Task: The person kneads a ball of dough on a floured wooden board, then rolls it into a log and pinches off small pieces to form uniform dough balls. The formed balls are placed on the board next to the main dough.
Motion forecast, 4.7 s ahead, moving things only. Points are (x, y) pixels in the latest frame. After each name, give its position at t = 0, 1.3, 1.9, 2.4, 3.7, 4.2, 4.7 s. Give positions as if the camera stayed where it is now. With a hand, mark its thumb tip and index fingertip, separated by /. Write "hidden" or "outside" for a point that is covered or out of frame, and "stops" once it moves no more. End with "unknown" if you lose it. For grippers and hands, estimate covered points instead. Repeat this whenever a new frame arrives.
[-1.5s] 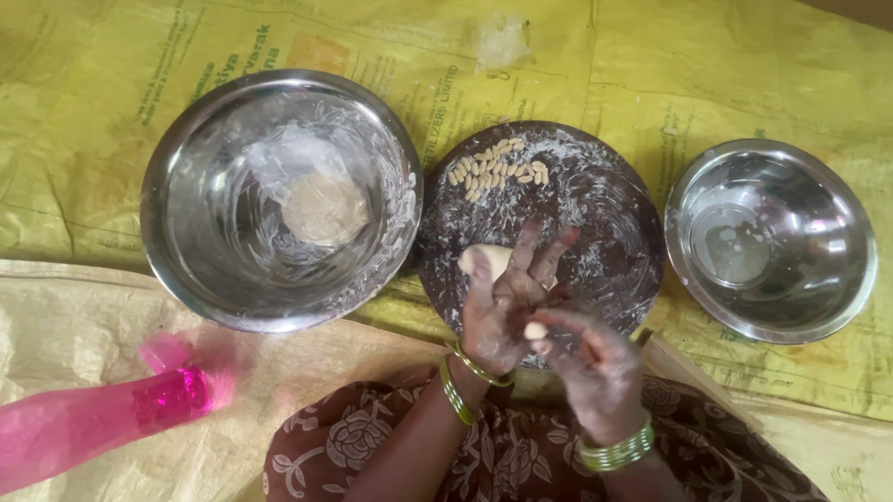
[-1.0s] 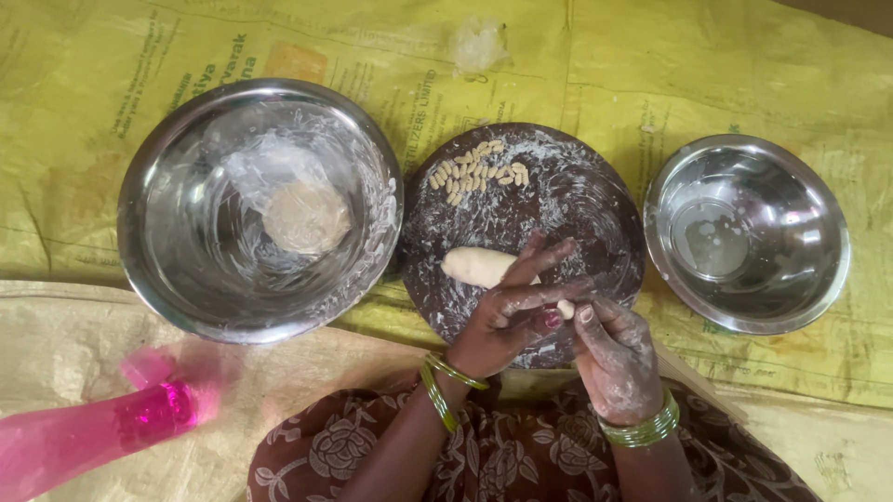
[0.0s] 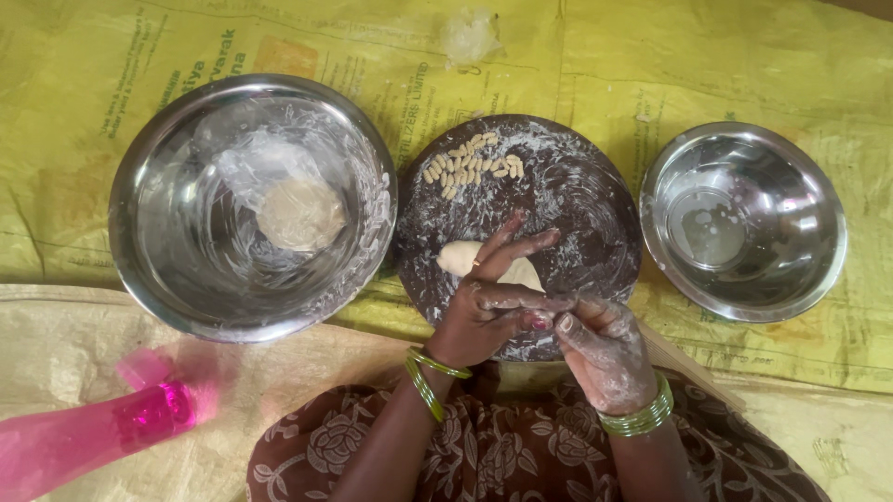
small dough ball: hidden (560, 294) (579, 265) (590, 248) hidden (561, 213) (561, 213)
left hand: (545, 319)/(557, 306) (449, 242)/(487, 231) (420, 241)/(486, 224) (480, 249)/(501, 246) (542, 377)/(548, 357) (627, 415)/(636, 391) (539, 329)/(539, 321)
right hand: (567, 322)/(560, 307) (568, 299)/(558, 280) (632, 247)/(635, 241) (594, 256)/(603, 244) (509, 351)/(504, 336) (537, 399)/(536, 384) (572, 375)/(552, 359)

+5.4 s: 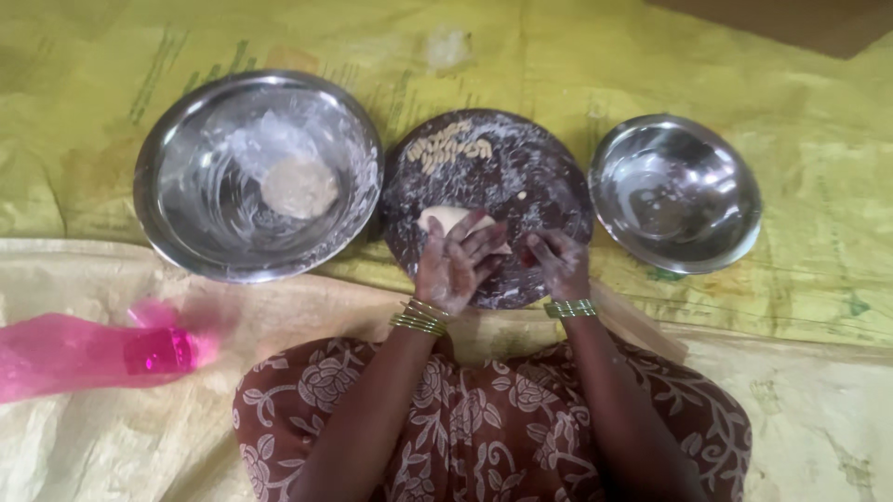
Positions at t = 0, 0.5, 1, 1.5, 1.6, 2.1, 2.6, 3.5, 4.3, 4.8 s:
small dough ball: hidden hidden hidden hidden hidden (503, 254) (531, 250) (514, 248) (509, 253) (505, 256)
left hand: (428, 217)/(482, 211) (376, 209)/(428, 189) (402, 214)/(449, 203) (459, 222)/(486, 230) (469, 223)/(491, 230) (469, 235)/(490, 229) (509, 241)/(513, 236) (508, 252)/(505, 239) (510, 249)/(509, 248) (496, 237)/(500, 248)
right hand: (533, 239)/(528, 239) (535, 219)/(534, 222) (492, 238)/(501, 231) (502, 233)/(505, 220) (504, 235)/(502, 224) (500, 252)/(506, 253) (546, 249)/(539, 255) (516, 261)/(519, 240) (520, 252)/(509, 253) (515, 258)/(505, 260)

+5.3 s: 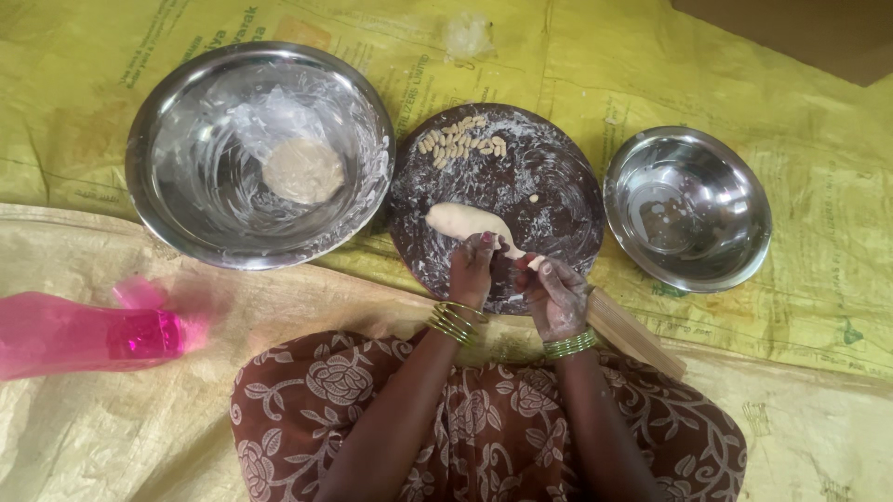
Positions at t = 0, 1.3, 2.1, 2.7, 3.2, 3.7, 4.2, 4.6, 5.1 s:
small dough ball: (536, 262) hidden (577, 298) hidden hidden (557, 246) (547, 188) stops
left hand: (488, 234)/(502, 244) (469, 245)/(485, 245) (458, 254)/(471, 248) (460, 254)/(483, 249) (457, 249)/(475, 240) (461, 245)/(480, 239) (487, 251)/(497, 276) (476, 249)/(494, 261) (477, 255)/(486, 264)
right hand: (547, 264)/(538, 258) (541, 280)/(534, 276) (581, 299)/(557, 314) (549, 298)/(532, 309) (545, 271)/(543, 267) (559, 247)/(562, 239) (506, 257)/(509, 247) (546, 240)/(542, 242) (525, 250)/(525, 232)

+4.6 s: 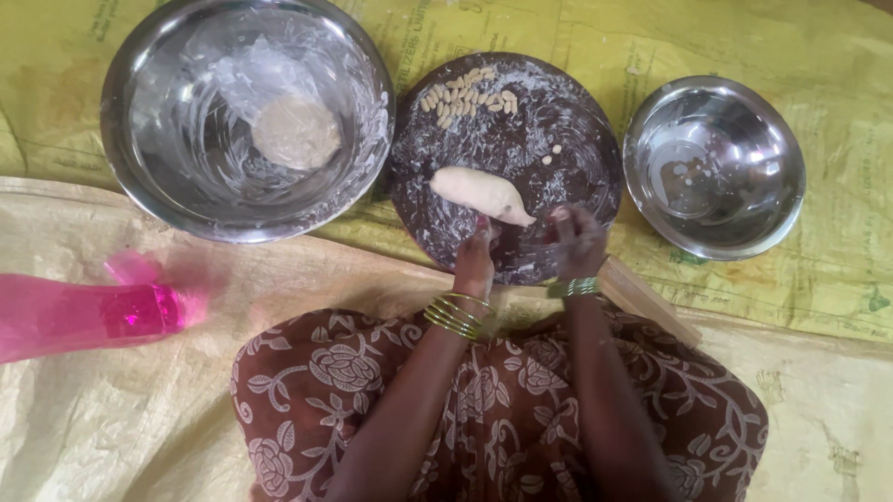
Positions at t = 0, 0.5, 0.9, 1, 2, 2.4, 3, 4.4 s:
left hand: (479, 220)/(498, 231) (480, 226)/(489, 234) (483, 224)/(501, 228) (484, 221)/(501, 226) (497, 229)/(504, 220) (500, 231)/(512, 223) (493, 246)/(499, 233) (521, 275)/(520, 256)
right hand: (556, 211)/(551, 213) (532, 221)/(533, 201) (539, 228)/(532, 219) (541, 232)/(532, 220) (524, 244)/(520, 237) (550, 262)/(538, 244) (556, 260)/(551, 257) (538, 272)/(537, 264)

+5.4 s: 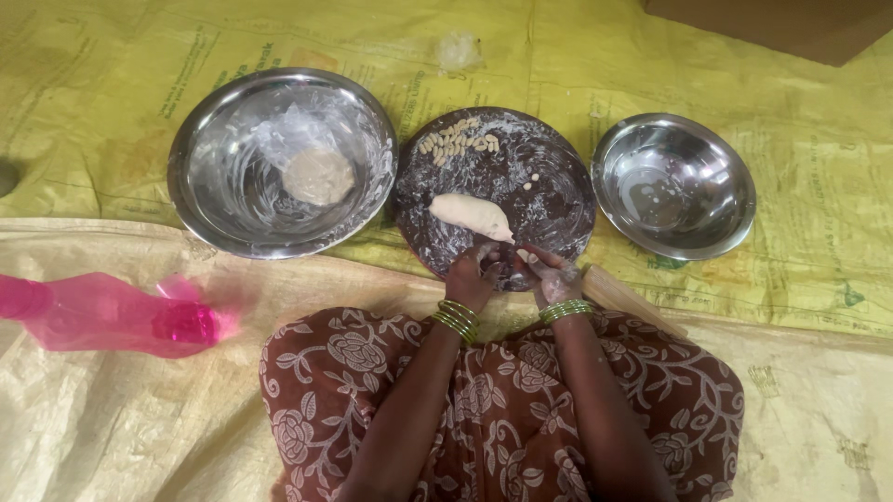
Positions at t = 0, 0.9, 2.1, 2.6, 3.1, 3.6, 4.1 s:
small dough ball: (523, 254) (537, 254) (517, 260) (517, 263) (516, 262) (506, 264) (516, 257)
left hand: (499, 266)/(491, 245) (499, 263)/(488, 251) (509, 271)/(512, 249) (503, 261)/(503, 249) (503, 261)/(504, 249) (498, 255)/(495, 251) (467, 241)/(474, 243)
right hand: (531, 254)/(529, 248) (534, 252)/(529, 252) (522, 267)/(522, 250) (521, 259)/(514, 244) (520, 259)/(514, 246) (506, 262)/(515, 247) (513, 262)/(515, 248)

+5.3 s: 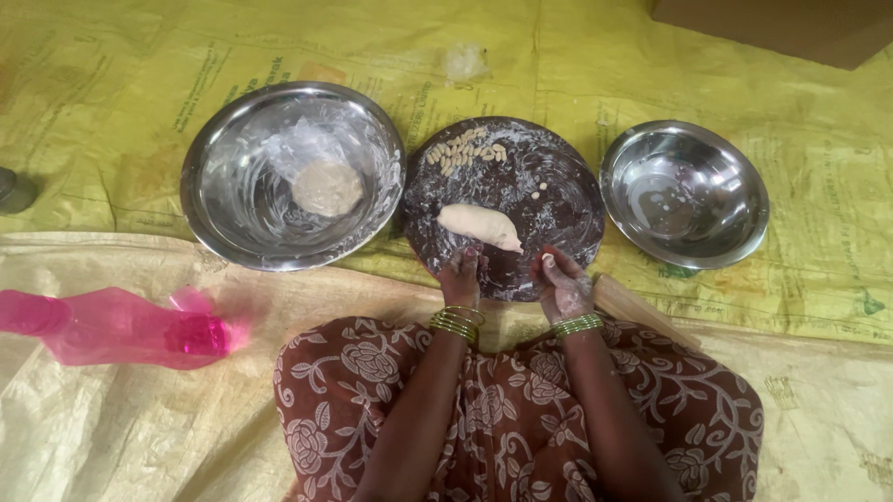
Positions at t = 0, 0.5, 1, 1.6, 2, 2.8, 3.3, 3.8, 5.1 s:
small dough ball: (547, 258) (553, 256) (552, 255) (549, 254) (543, 255) (544, 231) (538, 199) stops
left hand: (470, 249)/(480, 253) (472, 248)/(481, 250) (471, 247)/(480, 251) (471, 247)/(480, 249) (471, 246)/(480, 251) (499, 249)/(503, 240) (491, 258)/(489, 258) (498, 271)/(497, 264) (509, 245)/(509, 241)
right hand: (549, 261)/(548, 251) (555, 258)/(554, 246) (562, 254)/(551, 248) (557, 254)/(546, 248) (549, 257)/(546, 246) (556, 254)/(560, 234) (497, 263)/(496, 253) (525, 260)/(524, 256) (519, 254)/(519, 249)

